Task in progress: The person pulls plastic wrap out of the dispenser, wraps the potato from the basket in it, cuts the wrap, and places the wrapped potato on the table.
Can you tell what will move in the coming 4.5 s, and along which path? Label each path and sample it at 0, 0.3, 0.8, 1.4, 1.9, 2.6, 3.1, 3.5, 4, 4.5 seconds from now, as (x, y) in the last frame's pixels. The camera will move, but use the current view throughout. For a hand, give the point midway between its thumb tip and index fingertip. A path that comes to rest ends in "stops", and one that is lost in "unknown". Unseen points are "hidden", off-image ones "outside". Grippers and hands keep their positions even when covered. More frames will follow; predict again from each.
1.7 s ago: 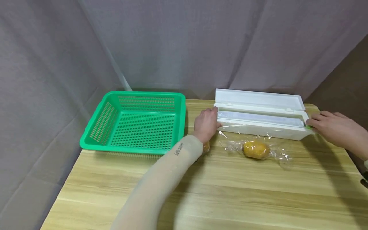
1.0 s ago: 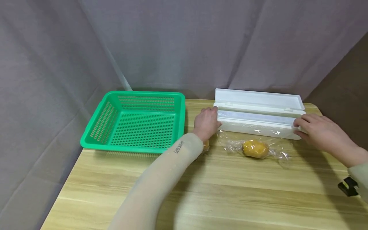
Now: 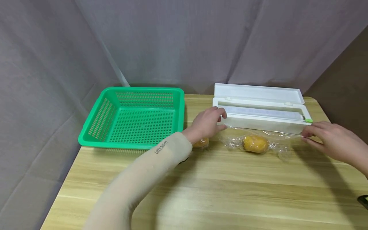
yellow potato: (255, 144) (255, 144) (255, 144) (256, 146) (257, 146) (256, 145) (256, 146) (254, 146) (249, 148) (243, 151)
clear plastic wrap sheet: (257, 139) (257, 141) (259, 144) (259, 146) (259, 146) (259, 144) (258, 146) (255, 146) (248, 150) (243, 155)
left hand: (231, 123) (234, 129) (232, 136) (231, 146) (227, 148) (239, 140) (257, 143) (257, 143) (253, 144) (246, 150)
right hand: (310, 140) (310, 145) (307, 152) (300, 156) (297, 155) (298, 142) (273, 143) (269, 144) (262, 144) (254, 145)

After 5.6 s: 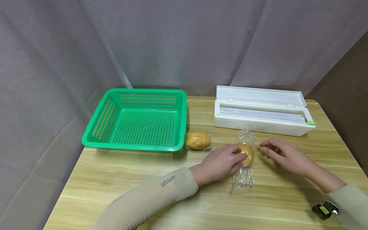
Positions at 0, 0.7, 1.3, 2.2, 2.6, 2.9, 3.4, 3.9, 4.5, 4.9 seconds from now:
right hand: (266, 147) (261, 135) (258, 130) (251, 133) (250, 144) (250, 149) (253, 153) (250, 147) (250, 147) (257, 145)

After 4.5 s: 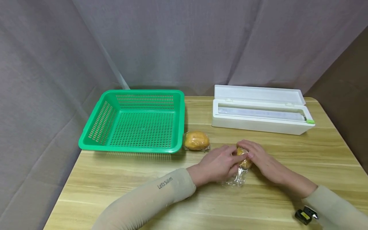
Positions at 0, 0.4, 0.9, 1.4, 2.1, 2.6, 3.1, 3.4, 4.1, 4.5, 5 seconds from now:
clear plastic wrap sheet: (242, 164) (247, 157) (250, 161) (246, 155) (244, 153) (245, 153) (245, 153) (245, 153) (246, 159) (245, 161) (242, 162)
right hand: (249, 147) (256, 144) (261, 153) (261, 163) (261, 147) (256, 130) (251, 130) (250, 127) (253, 146) (251, 156) (250, 164)

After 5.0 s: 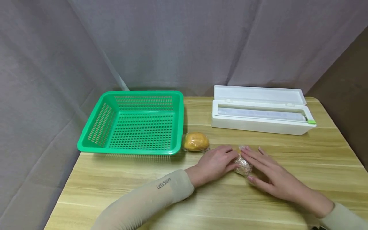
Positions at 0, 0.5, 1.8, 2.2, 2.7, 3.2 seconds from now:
yellow potato: (243, 163) (242, 161) (244, 155) (244, 155) (241, 153) (233, 145)
clear plastic wrap sheet: (243, 164) (242, 161) (244, 154) (244, 154) (241, 153) (233, 145)
left hand: (243, 162) (241, 160) (245, 155) (243, 151) (237, 149) (230, 151)
right hand: (250, 165) (247, 158) (255, 139) (256, 141) (250, 151) (242, 143)

